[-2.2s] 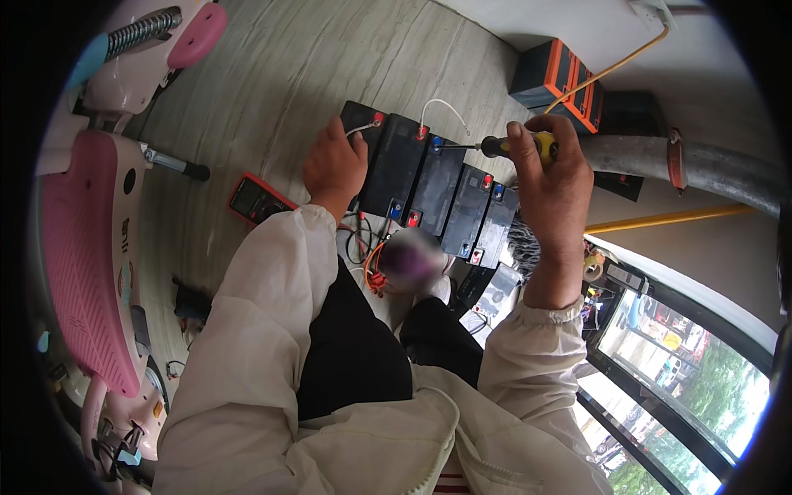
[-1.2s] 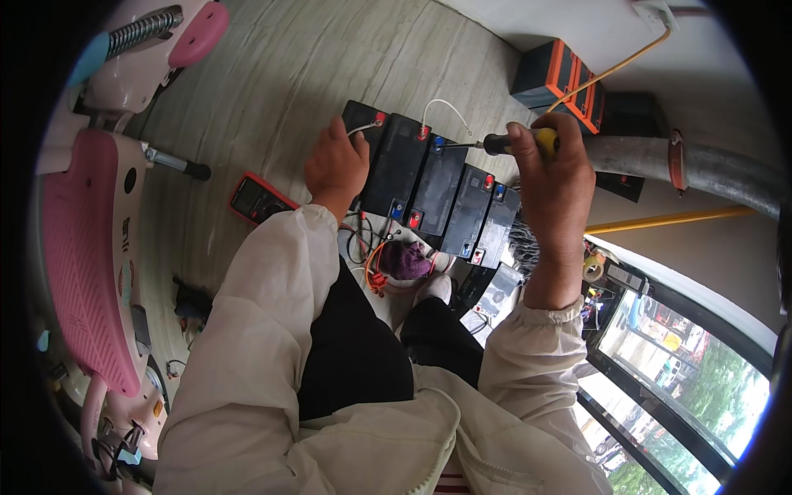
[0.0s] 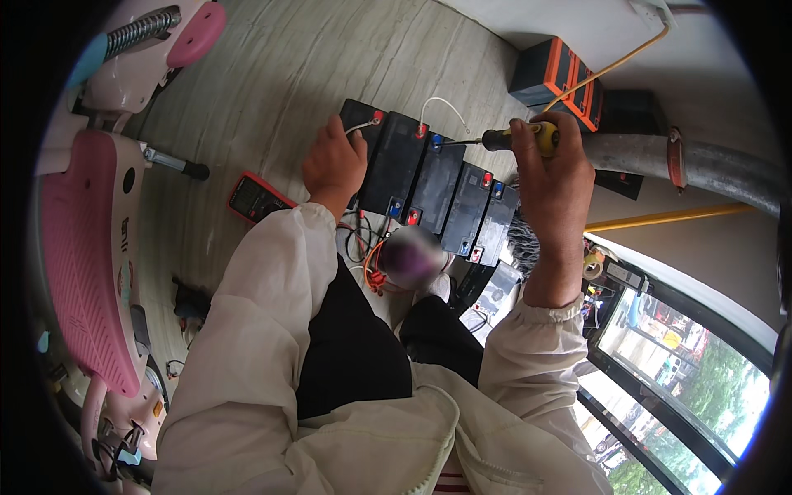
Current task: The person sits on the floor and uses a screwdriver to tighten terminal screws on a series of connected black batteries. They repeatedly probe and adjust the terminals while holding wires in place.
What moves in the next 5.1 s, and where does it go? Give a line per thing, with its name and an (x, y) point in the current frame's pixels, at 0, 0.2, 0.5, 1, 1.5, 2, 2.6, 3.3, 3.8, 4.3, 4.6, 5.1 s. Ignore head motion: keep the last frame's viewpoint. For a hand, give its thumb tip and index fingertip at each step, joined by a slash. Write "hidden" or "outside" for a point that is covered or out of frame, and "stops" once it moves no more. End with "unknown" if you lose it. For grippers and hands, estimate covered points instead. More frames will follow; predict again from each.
yellow and black screwdriver: (496, 140) (499, 141) (494, 141) (491, 138) (493, 137) (493, 135) (486, 128) (485, 129) (483, 133) (483, 129) (486, 128) (502, 128)
right hand: (516, 126)/(538, 123) (521, 128)/(541, 122) (516, 129)/(536, 122) (503, 128)/(534, 118) (508, 126)/(529, 109) (510, 125)/(535, 116) (508, 122)/(532, 113) (503, 125)/(527, 113) (500, 129)/(521, 117) (506, 123)/(523, 109) (512, 123)/(525, 106) (536, 126)/(542, 107)

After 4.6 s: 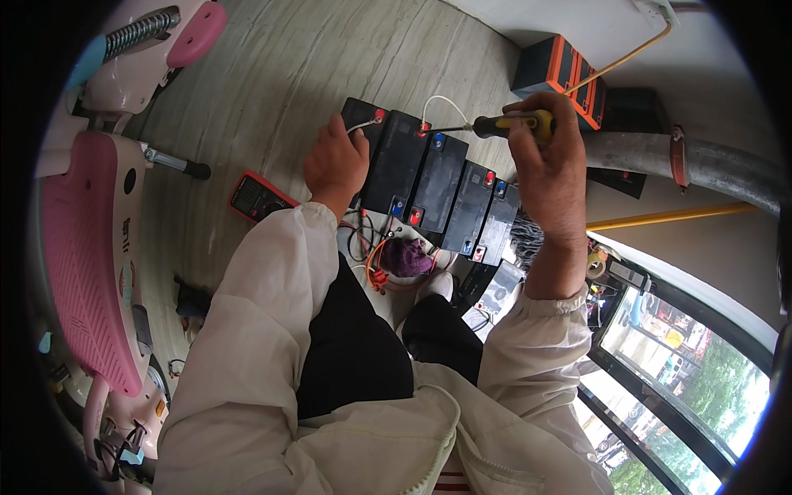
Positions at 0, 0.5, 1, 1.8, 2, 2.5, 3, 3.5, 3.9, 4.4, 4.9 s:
yellow and black screwdriver: (488, 126) (504, 127) (511, 131) (499, 131) (483, 131) (473, 132) (504, 131) (490, 127) (489, 130) (485, 119) (479, 122)
right hand: (514, 122)/(527, 105) (538, 124)/(545, 106) (552, 123)/(555, 118) (532, 129)/(541, 115) (508, 135)/(516, 114) (479, 131)/(496, 112) (535, 112)/(552, 119) (514, 110)/(534, 115) (506, 114)/(524, 116) (507, 79)/(518, 91) (494, 79)/(503, 94)

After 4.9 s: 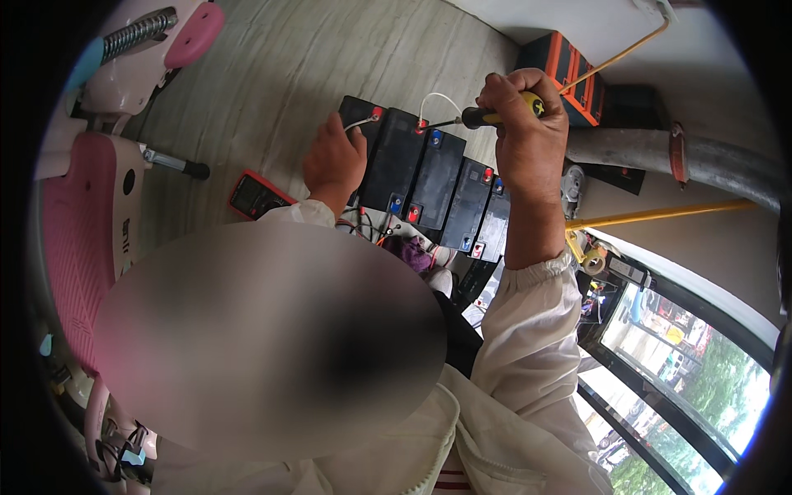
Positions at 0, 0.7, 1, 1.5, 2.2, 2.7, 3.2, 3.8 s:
short white jumper wire: (437, 94) (437, 94) (437, 94) (437, 94) (437, 94) (434, 91) (428, 90) (420, 90)
right hand: (491, 75)/(500, 90) (468, 95)/(487, 100) (460, 74)/(492, 80) (494, 105)/(511, 87) (489, 102)/(515, 100) (500, 96)/(517, 91) (496, 96)/(520, 93) (504, 104)/(522, 94)

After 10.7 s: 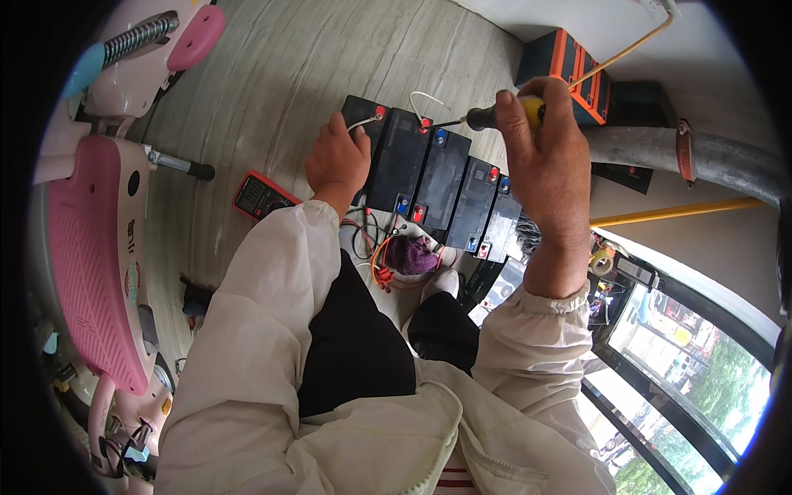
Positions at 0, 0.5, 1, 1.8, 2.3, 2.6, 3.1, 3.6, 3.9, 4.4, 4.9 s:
right hand: (501, 104)/(525, 102) (506, 107)/(529, 102) (510, 103)/(534, 103) (512, 107)/(533, 98) (505, 110)/(525, 107) (508, 105)/(529, 101) (511, 107)/(533, 103) (513, 103)/(536, 106) (505, 99)/(532, 96) (503, 97)/(531, 90) (483, 87)/(514, 90)

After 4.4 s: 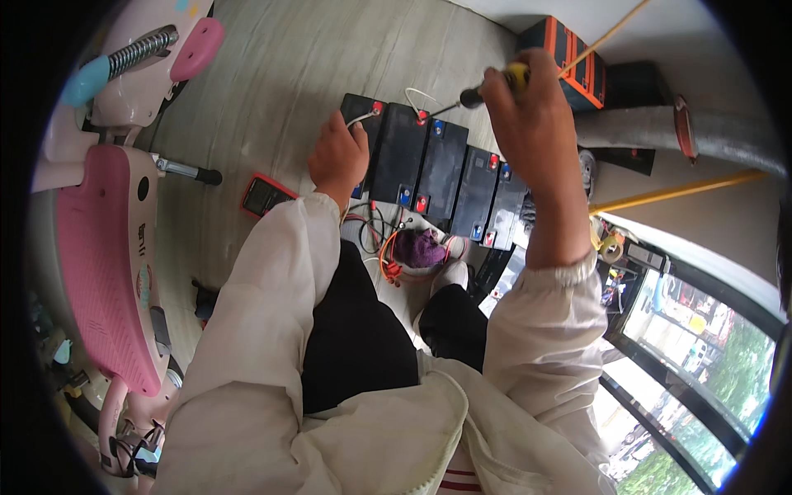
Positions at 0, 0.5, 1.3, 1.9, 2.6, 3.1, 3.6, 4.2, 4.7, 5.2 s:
yellow and black screwdriver: (475, 95) (461, 101) (478, 99) (455, 109) (468, 116) (471, 113) (472, 108) (468, 109) (477, 111) (474, 115)
short white jumper wire: (411, 88) (411, 88) (411, 88) (413, 99) (395, 141) (389, 137) (392, 133) stops
left hand: (357, 124)/(336, 116) (343, 140)/(325, 143) (349, 138)/(336, 115) (403, 106)/(404, 100) (378, 148)/(377, 144) (361, 151)/(354, 147) (368, 146)/(369, 137) (368, 138)/(371, 131) (367, 141)/(383, 126) (366, 141)/(382, 126)
right hand: (487, 76)/(514, 68) (467, 69)/(498, 71) (494, 70)/(520, 75) (460, 90)/(482, 80) (475, 101)/(500, 89) (477, 102)/(506, 92) (478, 101)/(516, 85) (482, 97)/(509, 76) (494, 96)/(520, 84) (494, 101)/(511, 94)

